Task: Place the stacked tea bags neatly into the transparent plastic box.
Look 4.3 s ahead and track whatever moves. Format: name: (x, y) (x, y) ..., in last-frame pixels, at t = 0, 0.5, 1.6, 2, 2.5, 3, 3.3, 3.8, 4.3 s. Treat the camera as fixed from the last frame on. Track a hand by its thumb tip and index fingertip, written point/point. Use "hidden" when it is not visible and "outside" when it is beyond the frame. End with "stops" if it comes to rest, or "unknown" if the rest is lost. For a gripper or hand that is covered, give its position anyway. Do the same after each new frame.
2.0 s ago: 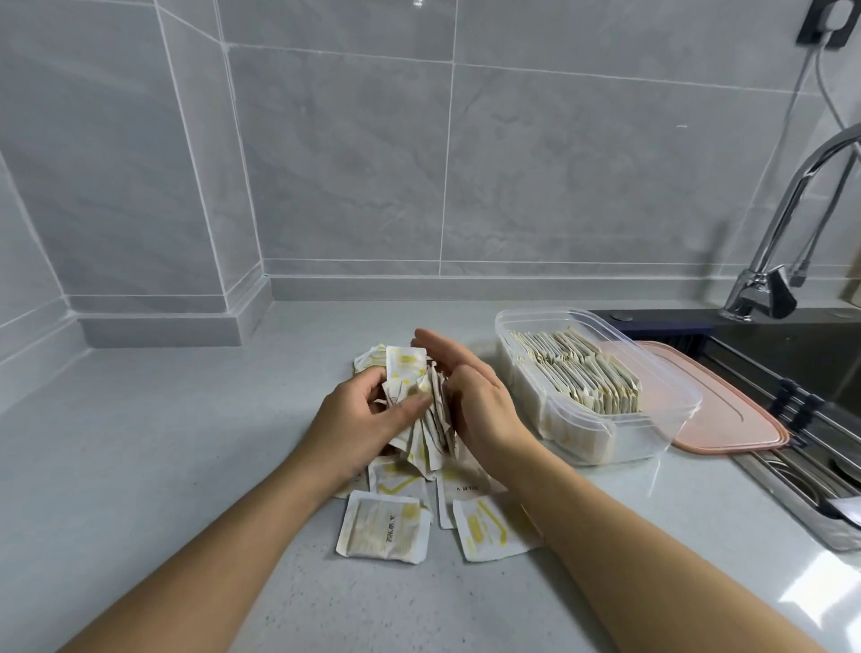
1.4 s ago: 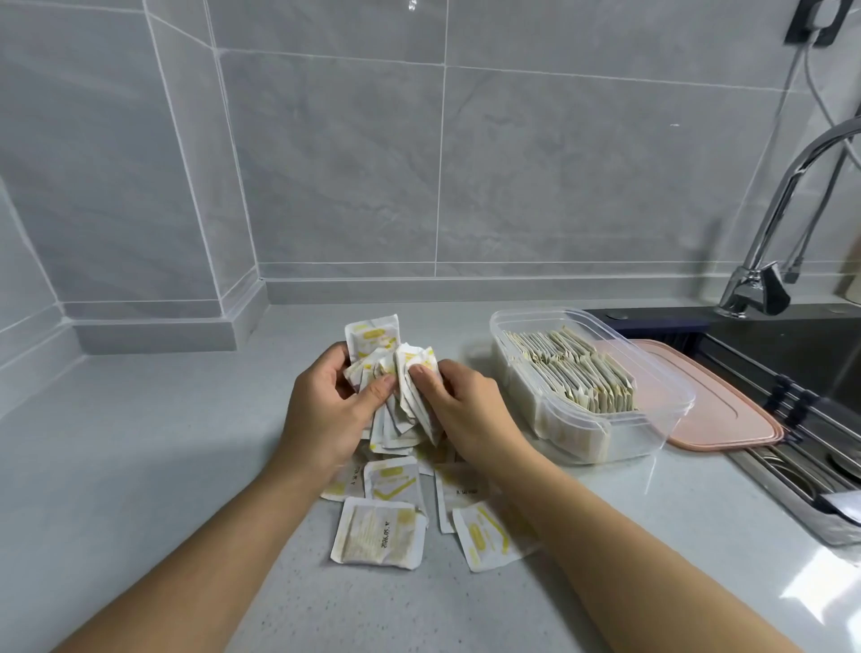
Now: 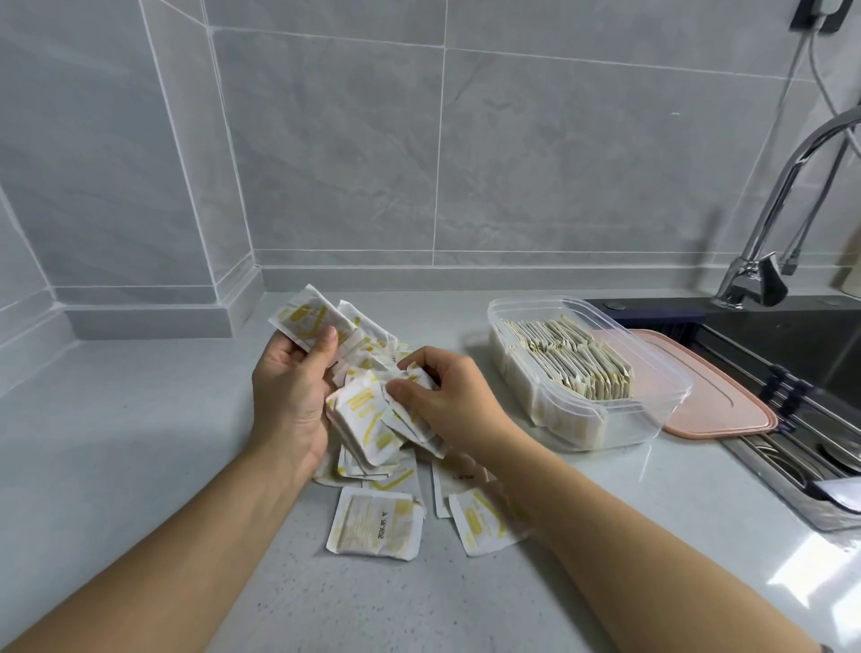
first stack of white and yellow tea bags: (374, 377) (395, 362) (402, 377) (388, 360) (402, 369) (400, 361) (402, 363) (398, 392) (404, 367)
left hand: (339, 332)/(335, 319) (370, 342)/(383, 338) (415, 377)/(415, 363) (385, 360)/(390, 348) (296, 315)/(318, 317) (377, 353)/(395, 347) (370, 348)/(374, 325) (293, 307)/(298, 314) (364, 352)/(363, 355)
right hand: (388, 383)/(398, 376) (414, 352)/(422, 349) (425, 339)/(411, 331) (391, 372)/(386, 365) (399, 376)/(399, 370) (405, 370)/(403, 370) (406, 375)/(406, 366) (389, 407)/(395, 391) (402, 381)/(408, 363)

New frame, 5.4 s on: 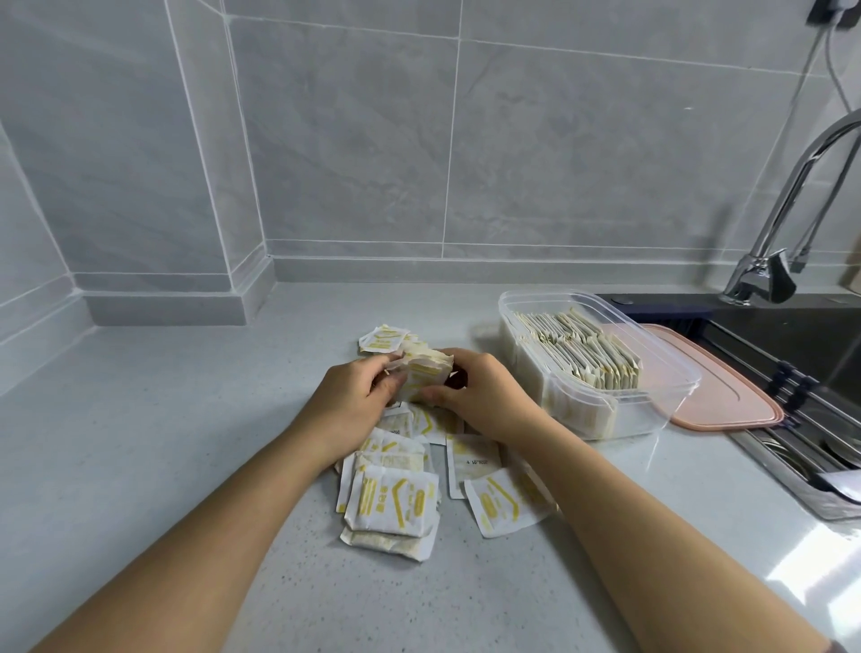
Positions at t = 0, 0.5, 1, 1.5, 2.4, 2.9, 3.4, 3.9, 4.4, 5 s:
first stack of white and yellow tea bags: (420, 373) (414, 366) (415, 366) (515, 287) (638, 368) (614, 390) (595, 395) stops
second stack of white and yellow tea bags: (390, 491) (390, 491) (390, 491) (390, 491) (390, 491) (390, 491) (390, 491) (396, 491) (413, 379) (403, 373)
left hand: (403, 368)/(409, 353) (393, 355)/(396, 333) (399, 358)/(400, 379) (395, 364)/(415, 367) (396, 372)/(417, 379) (398, 372)/(419, 380) (396, 377)/(411, 381) (393, 531)/(424, 398) (401, 387)/(391, 358) (402, 353)/(402, 348)
right hand: (416, 392)/(415, 366) (426, 372)/(426, 366) (418, 377)/(434, 375) (532, 306)/(551, 307) (661, 366)/(651, 355) (588, 379)/(616, 384) (571, 345)/(584, 363) (501, 520)/(440, 416) (463, 365)/(485, 370) (427, 371)/(424, 351)

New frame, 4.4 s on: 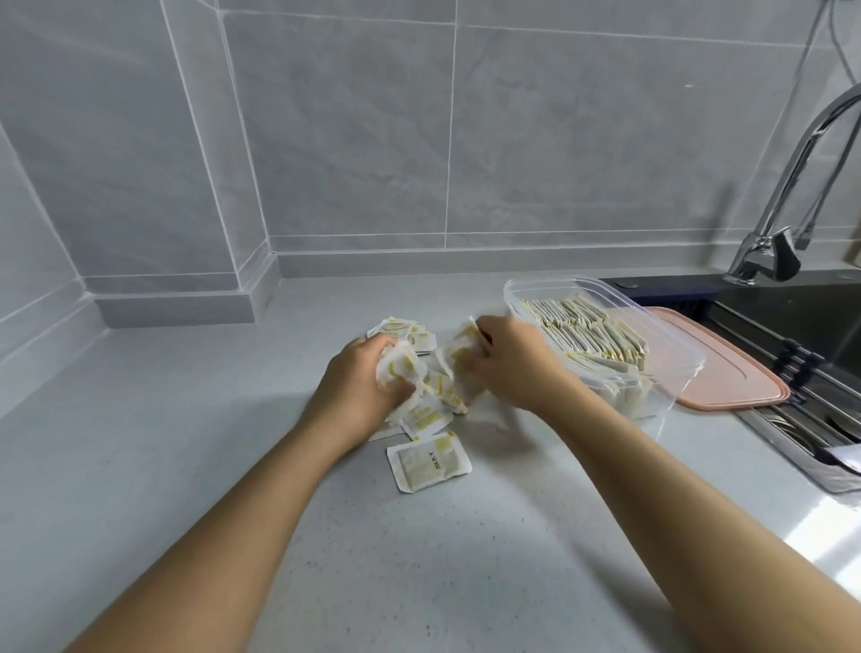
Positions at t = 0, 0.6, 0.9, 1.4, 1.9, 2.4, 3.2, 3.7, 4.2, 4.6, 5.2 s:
second stack of white and yellow tea bags: (424, 370) (412, 364) (414, 354) (409, 350) (412, 363) (413, 359) (414, 361) (416, 358) (421, 359) (418, 356) (422, 366)
left hand: (412, 378)/(401, 350) (412, 345)/(412, 340) (414, 339)/(412, 333) (396, 332)/(375, 308) (409, 340)/(401, 321) (396, 343)/(398, 324) (401, 348)/(395, 337) (397, 342)/(393, 335) (399, 346)/(395, 338) (396, 343)/(388, 342) (409, 343)/(407, 347)
right hand: (472, 355)/(494, 358) (437, 361)/(434, 342) (458, 334)/(450, 334) (480, 328)/(480, 345) (423, 367)/(420, 358) (435, 347)/(431, 356) (431, 356)/(425, 356) (438, 346)/(427, 354) (445, 338)/(431, 354) (431, 357)/(422, 352) (420, 367)/(413, 355)

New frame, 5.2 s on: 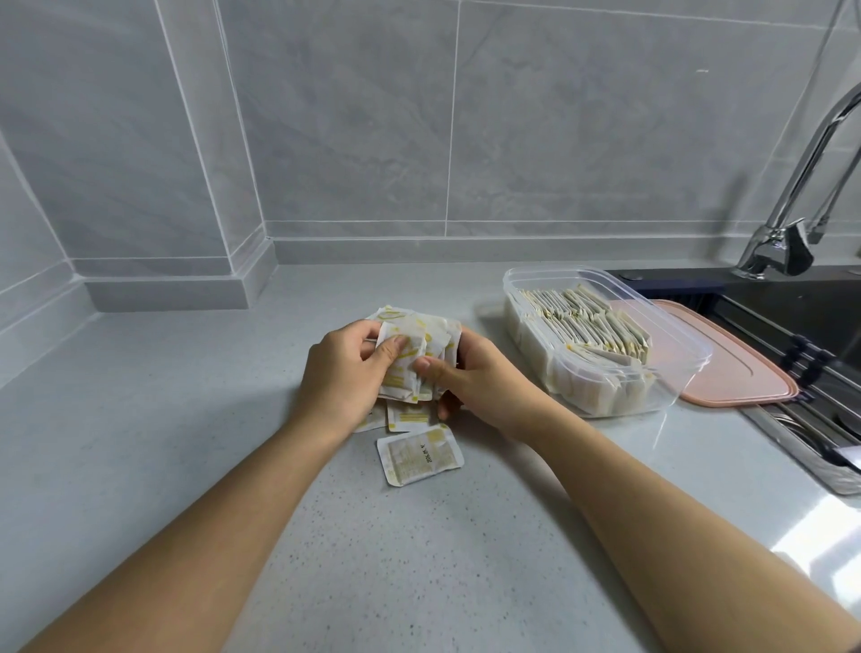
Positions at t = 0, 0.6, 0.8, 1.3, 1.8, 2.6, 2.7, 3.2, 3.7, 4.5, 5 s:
second stack of white and yellow tea bags: (416, 355) (424, 353) (422, 354) (426, 357) (426, 347) (650, 313) (660, 326) (648, 351) (644, 367) (637, 370) (632, 372)
third stack of white and yellow tea bags: hidden (391, 322) (391, 322) (391, 322) (391, 322) (391, 322) (391, 322) (391, 322) (391, 322) (391, 322) (385, 348)
left hand: (403, 332)/(401, 336) (398, 349)/(397, 362) (399, 347)/(398, 350) (404, 352)/(408, 346) (405, 351)/(409, 353) (395, 356)/(414, 361) (396, 356)/(413, 362) (400, 357)/(417, 362) (399, 360)/(416, 363) (373, 354)/(390, 358) (357, 352)/(361, 364)
right hand: (413, 356)/(407, 344) (418, 369)/(430, 353) (427, 362)/(431, 341) (430, 366)/(424, 361) (430, 355)/(431, 352) (673, 299)/(676, 299) (678, 303)/(682, 299) (655, 348)/(650, 317) (596, 350)/(649, 366) (473, 306)/(472, 320) (372, 333)/(369, 318)

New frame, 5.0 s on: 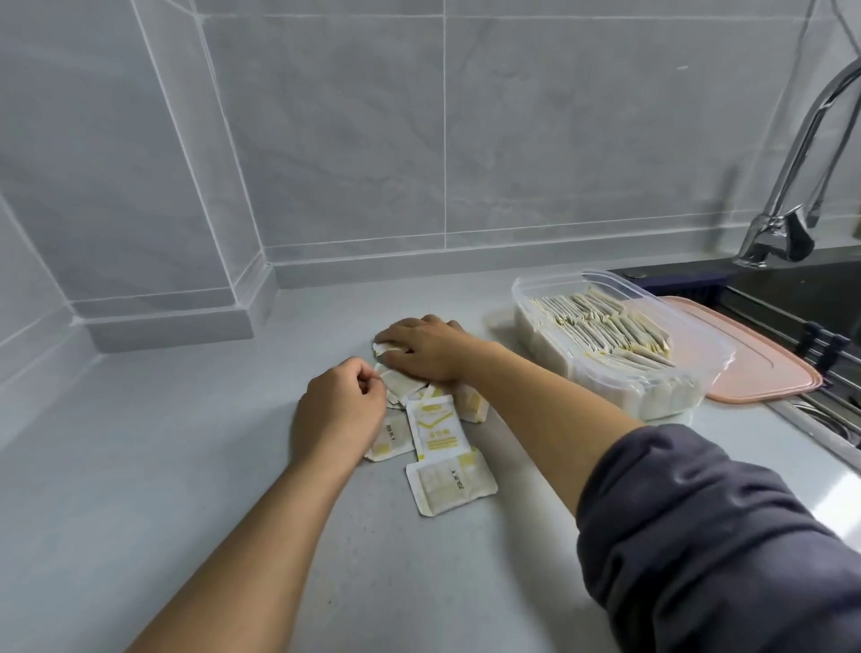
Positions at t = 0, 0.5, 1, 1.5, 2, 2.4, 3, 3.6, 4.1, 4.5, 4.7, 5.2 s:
third stack of white and yellow tea bags: (401, 370) (432, 399) (436, 398) (440, 370) (436, 363) (436, 357) (429, 347) (448, 361) (465, 345) (466, 340) (455, 353) (482, 327)
left hand: (371, 375)/(376, 387) (452, 419)/(403, 365) (434, 443)/(405, 351) (409, 367)/(392, 392) (404, 354)/(409, 375) (396, 351)/(405, 367) (383, 346)/(391, 347) (406, 341)/(417, 374) (378, 344)/(364, 354) (444, 371)/(436, 343) (418, 345)/(422, 343) (370, 339)/(383, 351)
right hand: (383, 354)/(378, 338) (443, 425)/(431, 359) (449, 446)/(427, 361) (447, 364)/(471, 366) (450, 360)/(455, 312) (453, 352)/(476, 340) (458, 344)/(452, 344) (451, 353)/(448, 344) (467, 335)/(466, 328) (471, 327)/(463, 326) (455, 341)/(445, 331) (466, 335)/(463, 312)

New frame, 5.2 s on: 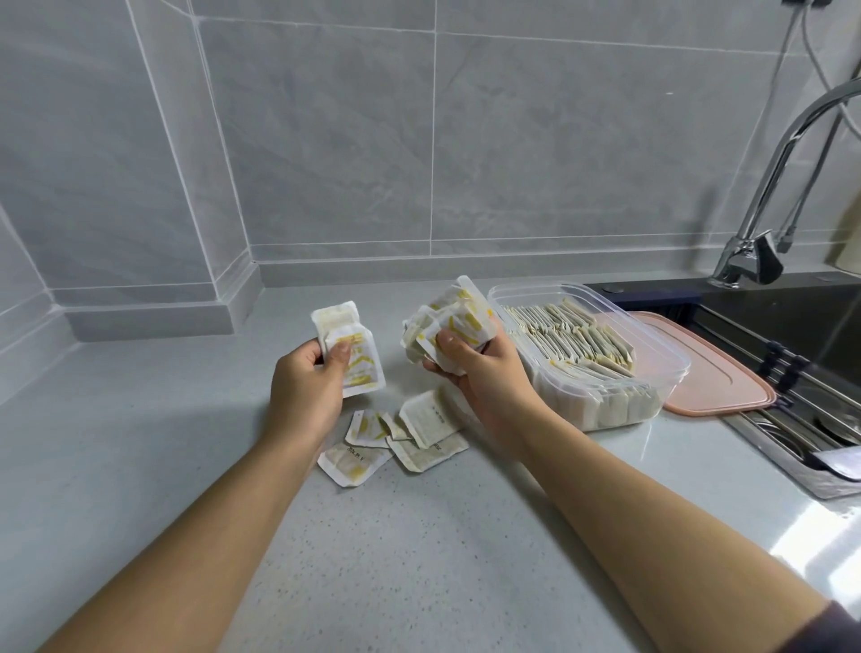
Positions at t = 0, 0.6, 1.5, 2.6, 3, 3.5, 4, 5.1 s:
third stack of white and yellow tea bags: (444, 330) (405, 345) (405, 342) (404, 350) (397, 362) (403, 343) (399, 355) (402, 376)
left hand: (344, 338)/(356, 350) (377, 333)/(383, 364) (380, 345)/(383, 345) (385, 351)/(387, 350) (361, 344)/(364, 354) (345, 340)/(348, 356) (371, 345)/(380, 348) (378, 369)/(381, 376)
right hand: (438, 338)/(437, 317) (419, 357)/(414, 340) (426, 350)/(426, 336) (428, 347)/(423, 341) (421, 362)/(427, 363) (440, 333)/(433, 340) (415, 356)/(419, 366) (407, 379)/(408, 360)

